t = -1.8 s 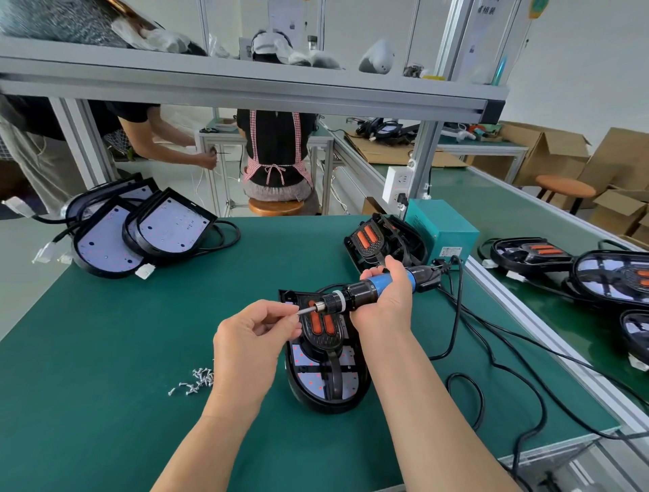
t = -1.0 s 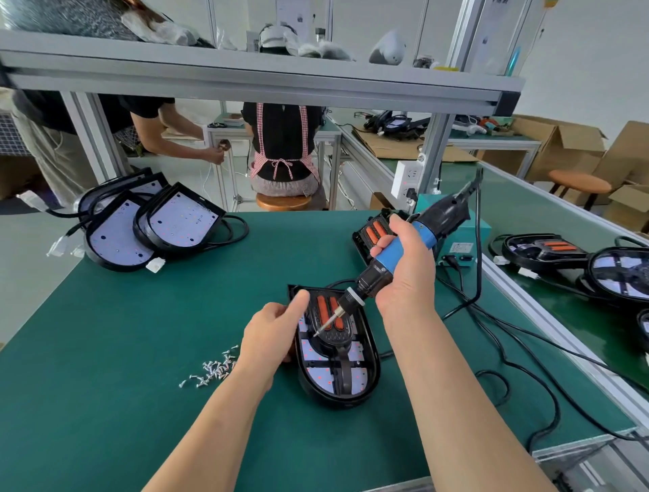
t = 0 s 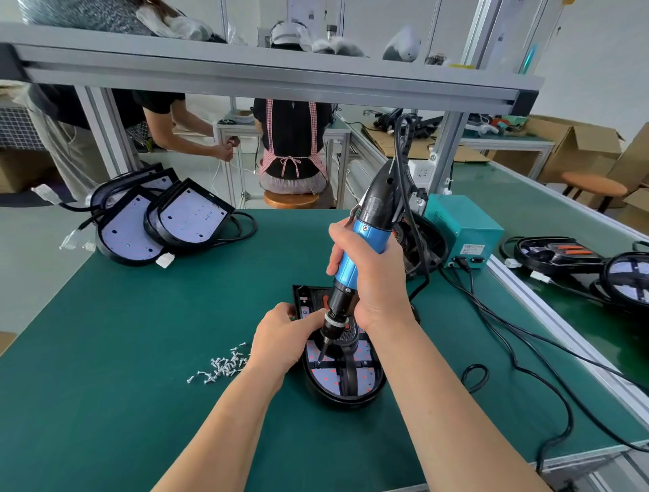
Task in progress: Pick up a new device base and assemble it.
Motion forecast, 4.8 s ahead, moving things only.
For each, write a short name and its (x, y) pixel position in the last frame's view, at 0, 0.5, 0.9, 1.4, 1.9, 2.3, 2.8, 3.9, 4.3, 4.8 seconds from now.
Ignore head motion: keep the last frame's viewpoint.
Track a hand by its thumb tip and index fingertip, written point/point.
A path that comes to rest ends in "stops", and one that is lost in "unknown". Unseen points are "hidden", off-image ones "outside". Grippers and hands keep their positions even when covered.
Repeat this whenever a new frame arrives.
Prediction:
blue and black electric screwdriver: (361, 254) (360, 254) (360, 255) (439, 241) (468, 294) (464, 303) (464, 307) stops
assembled black device with orange strips: (341, 348) (338, 349) (338, 350) (335, 344) (337, 342) (338, 342) (336, 344) (330, 341) (329, 338) (324, 333)
left hand: (330, 310)/(311, 317) (322, 310)/(304, 324) (320, 314)/(299, 325) (328, 313)/(314, 316) (328, 310)/(316, 311) (332, 311)/(319, 314) (322, 308)/(310, 320) (309, 305)/(304, 324) (306, 302)/(302, 317) (299, 301)/(294, 322)
right hand: (330, 231)/(339, 236) (327, 237)/(343, 247) (326, 243)/(337, 248) (409, 209)/(417, 219) (456, 265)/(452, 279) (441, 292)/(462, 300) (428, 300)/(470, 286) (389, 311)/(381, 304) (336, 302)/(338, 286) (326, 309)/(317, 300)

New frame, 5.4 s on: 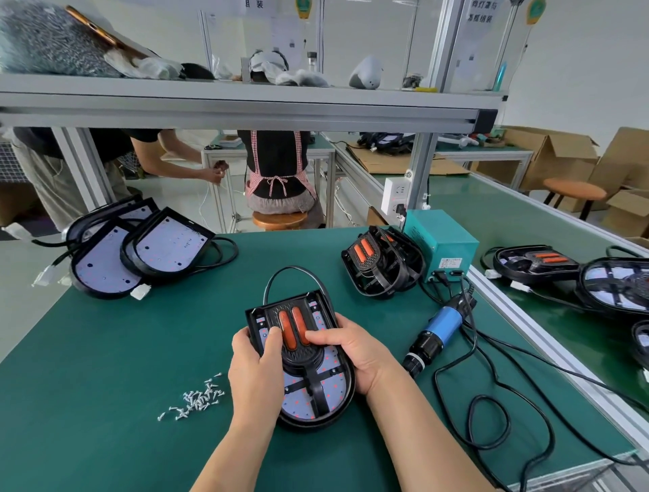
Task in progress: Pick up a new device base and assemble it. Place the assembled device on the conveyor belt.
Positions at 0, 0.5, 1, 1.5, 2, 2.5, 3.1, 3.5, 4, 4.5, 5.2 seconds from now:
assembled black device with orange strips: (302, 357) (306, 340) (310, 327) (306, 335) (368, 290) (542, 270) (546, 278) (542, 274) (537, 270) (486, 268) (486, 268)
black cover frame with orange strips: (369, 262) (369, 262) (369, 262) (369, 262) (369, 262) (369, 262) (369, 262) (369, 262) (369, 262) (369, 262) (356, 263)
left hand: (271, 326)/(269, 328) (262, 324)/(264, 311) (270, 323)/(296, 323) (263, 321)/(288, 316) (266, 322)/(292, 336) (281, 329)/(301, 344) (290, 334)/(305, 350) (293, 332)/(307, 348) (297, 333)/(308, 348) (297, 331)/(308, 349) (302, 330)/(305, 354)
right hand: (302, 341)/(296, 322) (308, 326)/(308, 304) (316, 312)/(315, 284) (309, 320)/(304, 301) (377, 280)/(368, 266) (537, 265)/(534, 260) (547, 280)/(552, 283) unknown

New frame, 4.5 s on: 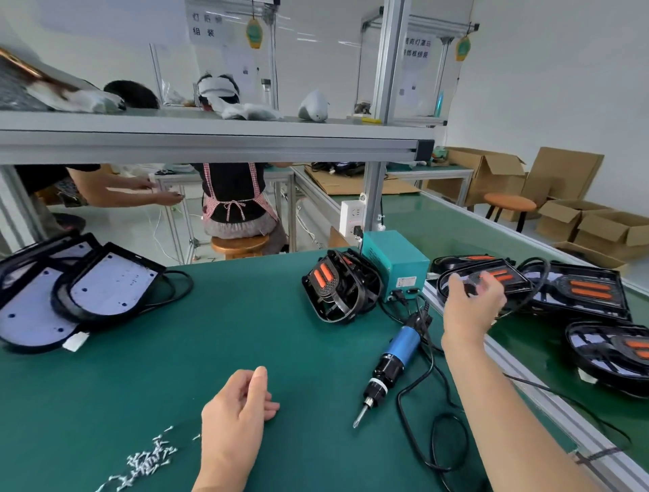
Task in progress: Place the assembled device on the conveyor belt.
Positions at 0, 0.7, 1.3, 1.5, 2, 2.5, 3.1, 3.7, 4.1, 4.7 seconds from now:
black cover frame with orange strips: (329, 286) (317, 289) (275, 320) (276, 321) (239, 315) (243, 323) (241, 331) (241, 331) (239, 332) (252, 321)
black cover frame with orange strips: hidden (313, 305) (261, 339) (263, 341) (284, 312) stops
black device base with white panel and cable: (112, 283) (112, 283) (112, 283) (112, 283) (112, 283) (112, 283) (112, 283) (112, 283) (116, 282) (159, 281)
left hand: (257, 368)/(269, 387) (262, 367)/(266, 393) (261, 368)/(264, 395) (262, 368)/(264, 395) (234, 364)/(249, 384) (239, 369)/(255, 390) (237, 371)/(247, 382) (88, 287)/(52, 294) (83, 304)/(63, 313) (116, 310)/(119, 314)
right hand: (454, 275)/(475, 274) (340, 295)/(343, 278) (318, 319)/(313, 315) (317, 323)/(319, 315) (256, 338)/(242, 331) (269, 339)/(263, 312) (262, 343)/(273, 312) (264, 331)/(271, 313) (264, 333)/(269, 314) (280, 320)/(282, 307)

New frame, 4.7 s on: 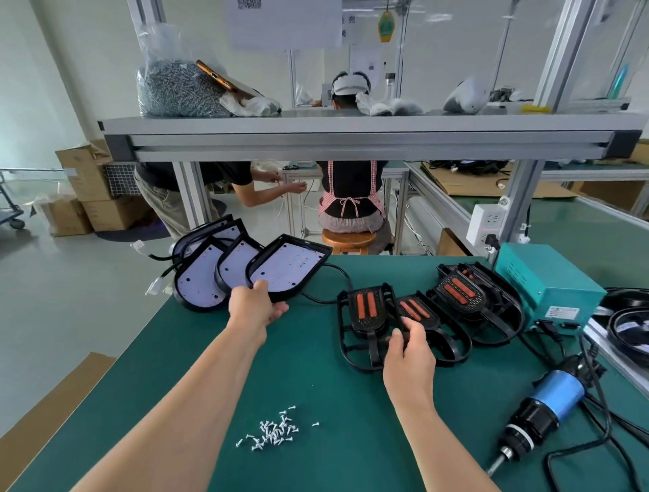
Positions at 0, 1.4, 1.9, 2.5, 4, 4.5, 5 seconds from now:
black cover frame with orange strips: (368, 323) (397, 326) (384, 336) (376, 349) (394, 417) (403, 436) (412, 453)
black device base with white panel and cable: (287, 267) (363, 360) (369, 359) (370, 364) (387, 436) (399, 459) (412, 485)
left hand: (256, 289)/(257, 292) (355, 369)/(343, 361) (358, 371)/(352, 363) (358, 373)/(361, 378) (342, 371)/(355, 376) (288, 388)/(294, 384) (275, 395)/(284, 397)
right hand: (399, 328)/(401, 314) (430, 343)/(426, 338) (425, 339)/(419, 334) (417, 359)/(407, 328) (397, 411)/(393, 373) (400, 428)/(394, 378) (399, 438)/(396, 390)

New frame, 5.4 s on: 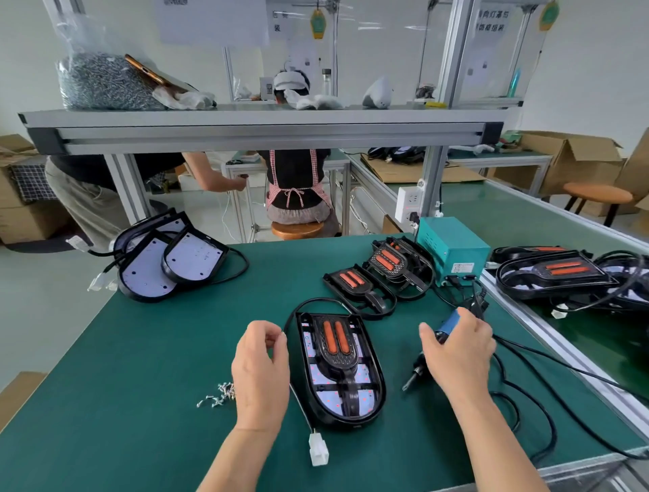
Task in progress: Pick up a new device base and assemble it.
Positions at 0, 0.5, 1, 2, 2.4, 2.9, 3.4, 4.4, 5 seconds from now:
blue and black electric screwdriver: (449, 329) (451, 323) (443, 316) (422, 319) (432, 323) stops
left hand: (276, 338)/(280, 337) (283, 341)/(288, 341) (283, 345)/(291, 341) (332, 343)/(340, 350) (355, 375)/(358, 371) (356, 369)/(360, 369) (361, 364)/(364, 365) (357, 367)/(361, 364) (356, 359)/(359, 362)
right hand: (423, 328)/(462, 314) (434, 331)/(471, 327) (428, 300)/(433, 308) (419, 291)/(410, 294) (437, 292)/(428, 297) (441, 293)/(428, 303) stops

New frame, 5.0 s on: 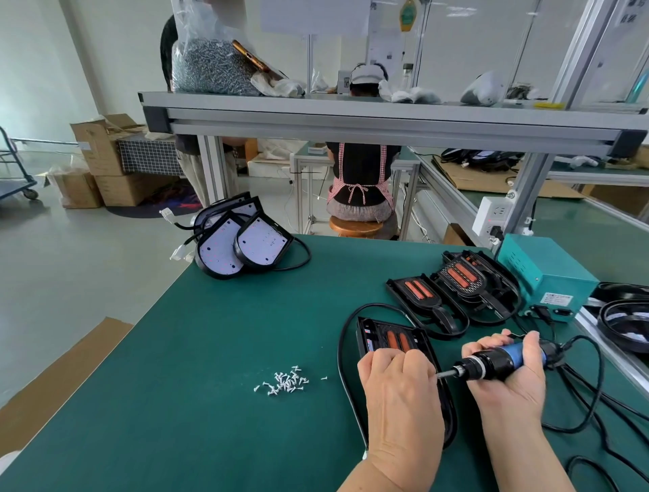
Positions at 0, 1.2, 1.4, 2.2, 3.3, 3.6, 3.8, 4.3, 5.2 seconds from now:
blue and black electric screwdriver: (510, 358) (508, 352) (516, 337) (488, 263) (474, 262) (471, 261) (472, 261) (515, 258) (517, 368)
black cover frame with orange strips: (401, 347) (412, 379) (412, 375) (414, 365) (411, 370) stops
black device base with white panel and cable: (411, 355) (407, 388) (406, 388) (407, 390) (407, 391) (407, 391) (406, 392) (404, 390) (409, 387)
small silver screw: hidden (425, 381) (418, 382) (422, 341) (423, 340) (422, 341) (422, 341) hidden hidden
left hand: (423, 382)/(429, 388) (392, 335)/(365, 320) (390, 341)/(360, 328) (388, 360)/(392, 339) (391, 360)/(391, 339) (391, 360)/(393, 340) (391, 359)/(392, 339) (387, 358)/(390, 339) (303, 339)/(315, 342)
right hand: (530, 325)/(511, 335) (530, 321)/(505, 328) (531, 301)/(513, 310) (473, 235)/(480, 244) (445, 249)/(460, 247) (442, 250)/(457, 248) (442, 253)/(457, 249) (485, 237)/(497, 231) (530, 335)/(513, 335)

